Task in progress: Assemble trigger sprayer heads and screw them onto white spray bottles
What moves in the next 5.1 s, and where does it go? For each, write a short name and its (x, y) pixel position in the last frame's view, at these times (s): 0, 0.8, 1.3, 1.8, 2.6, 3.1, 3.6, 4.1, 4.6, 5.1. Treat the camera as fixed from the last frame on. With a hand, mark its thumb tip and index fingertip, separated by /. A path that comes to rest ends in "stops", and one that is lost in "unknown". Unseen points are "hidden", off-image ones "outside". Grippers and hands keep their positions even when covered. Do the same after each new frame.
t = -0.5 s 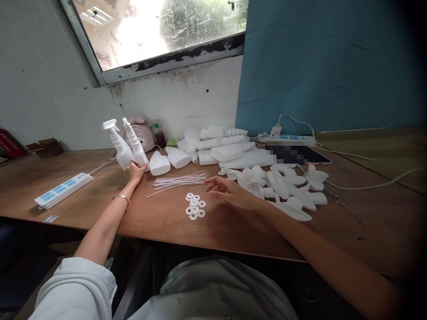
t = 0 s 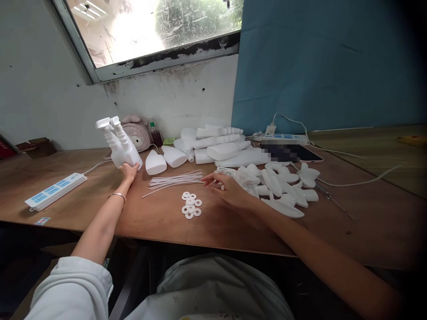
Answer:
white trigger sprayer head: hidden hidden (221, 186) (212, 183) (209, 188) (206, 184) stops
white ring washer: hidden (193, 196) (191, 196) (193, 189) (199, 182) (203, 181) (203, 178) stops
left hand: (139, 163)/(129, 167) (193, 198)/(192, 195) (190, 204)/(188, 199) (194, 191)/(191, 191) (209, 187)/(201, 184) (207, 196)/(204, 179) (205, 188)/(204, 182) (206, 189)/(204, 183) (206, 187)/(204, 179) (207, 187)/(205, 179)
right hand: (209, 186)/(204, 183) (225, 197)/(211, 184) (229, 191)/(218, 186) (213, 189)/(206, 180) (203, 195)/(205, 181) (205, 188)/(209, 185) (209, 185)/(204, 182) (209, 185)/(205, 184) (207, 186)/(207, 175) (206, 188)/(206, 175)

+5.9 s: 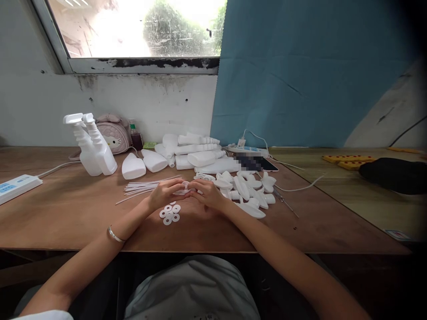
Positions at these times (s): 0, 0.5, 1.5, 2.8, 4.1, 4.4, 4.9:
thin white dip tube: (138, 194) (137, 194) (151, 186) (162, 147) (181, 149) (195, 147) (196, 149)
left hand: (187, 196)/(186, 190) (178, 195)/(180, 172) (160, 176)/(158, 178) (168, 170)/(168, 167) (185, 184)/(182, 182) (187, 185)/(184, 180) (186, 184)/(181, 174)
right hand: (190, 191)/(188, 191) (187, 190)/(186, 189) (183, 196)/(184, 191) (183, 197)/(181, 186) stops

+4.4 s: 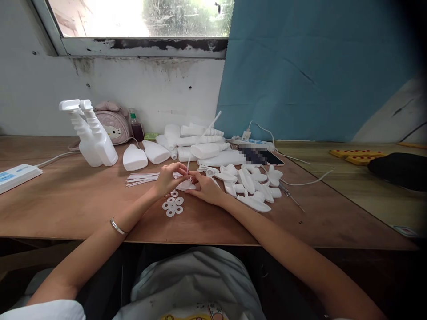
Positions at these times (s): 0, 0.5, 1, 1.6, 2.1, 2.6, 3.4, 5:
white plastic bottle body: (135, 157) (135, 157) (135, 157) (135, 157) (135, 157) (135, 157) (133, 156) (128, 150)
white trigger sprayer head: (186, 185) (187, 186) (186, 186) (185, 186) (184, 186) (186, 183) (198, 172) (233, 153)
thin white dip tube: (201, 138) (201, 140) (205, 144) (208, 147) (198, 141) (187, 132) (180, 128) (189, 150)
left hand: (191, 177)/(187, 173) (190, 176)/(185, 166) (191, 180)/(185, 174) (191, 176)/(187, 177) (190, 176)/(186, 177) (151, 151)/(147, 147) (130, 158)/(115, 158) (105, 144)/(109, 144)
right hand: (187, 192)/(186, 175) (187, 191)/(186, 176) (187, 191)/(186, 177) (187, 191)/(186, 180) (187, 190)/(186, 180) (190, 185)/(187, 172) (198, 172)/(198, 164) (230, 151)/(234, 145)

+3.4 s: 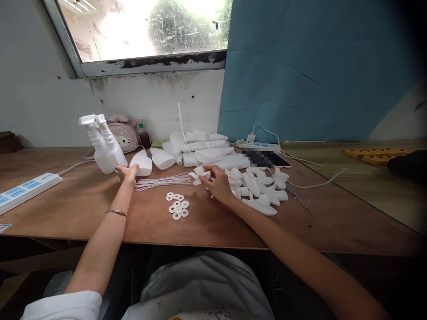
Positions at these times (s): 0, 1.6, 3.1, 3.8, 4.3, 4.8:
white plastic bottle body: (141, 163) (137, 157) hidden (176, 162) stops
white trigger sprayer head: (202, 176) (235, 157) (214, 172) (220, 166) (225, 163) (219, 168)
thin white dip tube: (183, 135) (193, 156) hidden hidden hidden hidden
left hand: (139, 165)/(125, 165) (117, 153)/(120, 152) unknown
right hand: (201, 176)/(202, 169) (232, 155)/(236, 149) (206, 175)/(208, 165) (212, 167)/(218, 160) (219, 162)/(224, 157) (209, 171)/(217, 161)

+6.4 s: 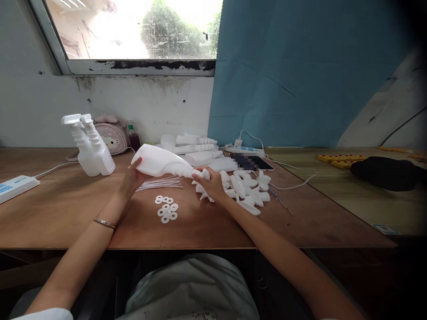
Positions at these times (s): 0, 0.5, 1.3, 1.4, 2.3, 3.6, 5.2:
white plastic bottle body: (161, 162) (161, 161) (157, 160) (158, 160) (159, 158) hidden (120, 151)
white trigger sprayer head: (205, 175) (207, 173) (197, 172) (198, 173) (200, 173) hidden (110, 118)
left hand: (142, 158)/(147, 151) (145, 163)/(147, 152) (139, 155)/(142, 150) (141, 156)/(143, 150) (145, 155)/(132, 143) unknown
right hand: (194, 175)/(195, 172) (198, 169)/(196, 171) (196, 177)/(195, 163) (196, 174)/(197, 169) (202, 165)/(201, 177) (188, 183)/(185, 196) (198, 184)/(200, 180)

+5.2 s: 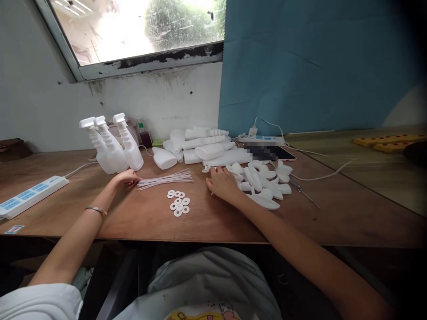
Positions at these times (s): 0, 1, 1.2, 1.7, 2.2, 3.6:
white trigger sprayer head: (211, 187) (197, 186) (197, 185) (197, 185) (207, 173) (206, 174)
bunch of thin white tubes: (165, 180) (170, 179) (166, 179) (164, 181) (166, 183) (178, 182)
right hand: (209, 178)/(211, 174) (197, 189)/(194, 182) (197, 189)/(194, 183) (197, 189)/(194, 182) (204, 176)/(208, 173) (204, 176)/(208, 173)

